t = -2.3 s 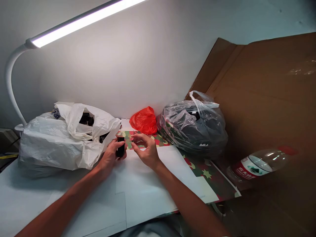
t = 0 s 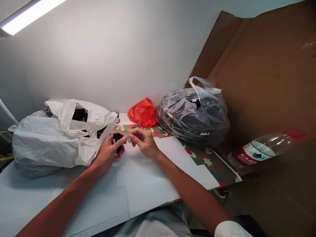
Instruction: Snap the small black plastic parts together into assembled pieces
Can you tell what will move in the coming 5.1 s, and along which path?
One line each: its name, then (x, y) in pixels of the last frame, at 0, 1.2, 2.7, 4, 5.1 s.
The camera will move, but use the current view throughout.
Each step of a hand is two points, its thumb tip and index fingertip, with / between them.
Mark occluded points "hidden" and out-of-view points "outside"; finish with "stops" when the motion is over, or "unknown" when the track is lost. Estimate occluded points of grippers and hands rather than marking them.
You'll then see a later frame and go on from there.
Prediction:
black plastic part with white label: (118, 142) (125, 136) (125, 133) (121, 141) (120, 142)
left hand: (129, 135)/(125, 138) (130, 138)/(130, 132) (126, 137)/(124, 134) (129, 138)/(128, 139) (130, 139)/(122, 144)
right hand: (129, 136)/(131, 138) (132, 134)/(136, 138) (132, 134)/(130, 129) (128, 142)/(121, 134) (128, 141)/(121, 138)

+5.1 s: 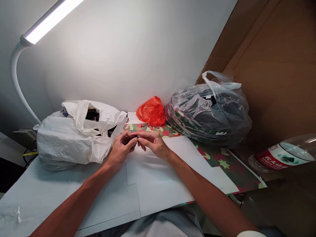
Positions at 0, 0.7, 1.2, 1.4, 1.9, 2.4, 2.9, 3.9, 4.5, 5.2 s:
black plastic part with white label: (130, 140) (135, 145) (133, 142) (133, 141) (141, 151) (144, 155) (142, 151) (133, 138) stops
left hand: (140, 137)/(132, 142) (142, 138)/(138, 139) (143, 138)/(137, 142) (143, 138)/(136, 142) (145, 150)/(142, 147) (141, 158)/(147, 160) (141, 152)/(147, 153) (137, 137)/(136, 136) (138, 135)/(136, 135) (133, 139)/(135, 135)
right hand: (138, 139)/(131, 136) (141, 135)/(142, 144) (142, 139)/(148, 145) (142, 139)/(146, 145) (143, 129)/(145, 137) (130, 139)/(130, 139) (131, 139)/(130, 139) (143, 136)/(143, 136) (144, 132)/(145, 133) (140, 139)/(141, 138)

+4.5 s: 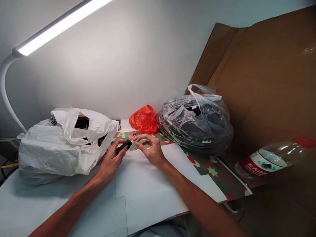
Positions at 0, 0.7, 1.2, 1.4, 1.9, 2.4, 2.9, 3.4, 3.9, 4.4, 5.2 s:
black plastic part with white label: (123, 147) (122, 149) (124, 149) (124, 150) (127, 150) (126, 152) (126, 153) (124, 152) (124, 154) (127, 153) (125, 149)
left hand: (129, 144)/(127, 145) (124, 149)/(126, 144) (125, 152)/(128, 147) (126, 152)/(128, 149) (131, 147)/(131, 151) (136, 150)/(137, 155) (136, 151)/(137, 157) (134, 149)/(133, 158) (135, 152)/(136, 161) (136, 151)/(138, 160) (132, 150)/(132, 144)
right hand: (134, 142)/(136, 143) (131, 149)/(132, 148) (133, 150)/(131, 146) (132, 150)/(131, 146) (129, 153)/(129, 147) (131, 157)/(127, 149) (131, 158)/(127, 150) (132, 149)/(132, 147) (132, 151)/(135, 153) (134, 147)/(137, 151) (132, 146)/(133, 147)

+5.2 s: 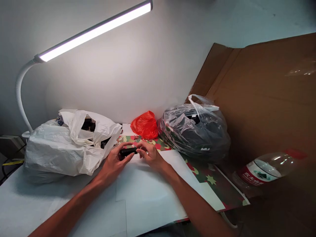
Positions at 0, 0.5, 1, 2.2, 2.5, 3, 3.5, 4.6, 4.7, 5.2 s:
black plastic part with white label: (128, 151) (127, 150) (126, 153) (128, 152) (128, 155) (129, 155) (127, 154) (127, 155) (127, 155) (130, 163)
left hand: (135, 153)/(135, 147) (133, 151)/(134, 148) (133, 155)/(134, 147) (134, 152)/(125, 154) (135, 157)/(130, 154) (132, 157)/(133, 154) (131, 155)/(131, 151) (133, 155)/(128, 152) (130, 155)/(129, 150) (137, 164)/(138, 163)
right hand: (135, 150)/(135, 151) (134, 148)/(134, 150) (134, 150)/(135, 152) (137, 147)/(135, 150) (137, 150)/(134, 152) (138, 151)/(133, 151) (136, 149)/(136, 153) (132, 154)/(136, 158) (132, 159)/(133, 161) (135, 160)/(134, 161)

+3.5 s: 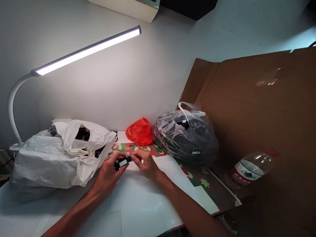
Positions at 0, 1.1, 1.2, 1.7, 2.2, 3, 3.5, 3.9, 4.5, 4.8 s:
black plastic part with white label: (123, 163) (123, 163) (122, 163) (126, 172) (131, 184) (128, 168) (180, 120) hidden hidden hidden
left hand: (127, 163)/(127, 159) (129, 163)/(124, 160) (126, 163)/(125, 158) (132, 172)/(134, 171) (135, 188)/(140, 182) (130, 171)/(129, 166) (120, 167)/(126, 166) (122, 170)/(124, 172) (123, 183)/(126, 188) unknown
right hand: (131, 157)/(132, 161) (128, 162)/(132, 166) (128, 167)/(129, 170) (131, 168)/(130, 169) (132, 162)/(131, 162) (125, 158)/(127, 162) (182, 119)/(186, 120) (182, 124)/(182, 125) (112, 150)/(113, 152) (91, 162)/(88, 170)

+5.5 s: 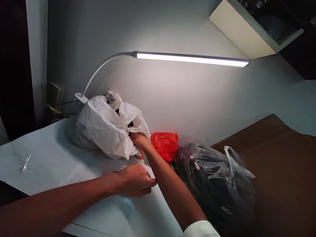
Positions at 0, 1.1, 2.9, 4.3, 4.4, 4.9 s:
bunch of black plastic parts: hidden (153, 150) (186, 170) (186, 170) (186, 170) hidden
black plastic part: hidden hidden (154, 164) (160, 160) (160, 159) (158, 159)
left hand: (147, 184)/(143, 188) (148, 169)/(150, 174) (155, 169)/(155, 167) unknown
right hand: (126, 136)/(125, 131) (154, 150)/(154, 151) (124, 202)/(129, 200) (167, 165)/(167, 167) (167, 163)/(167, 164) (163, 159)/(162, 162)

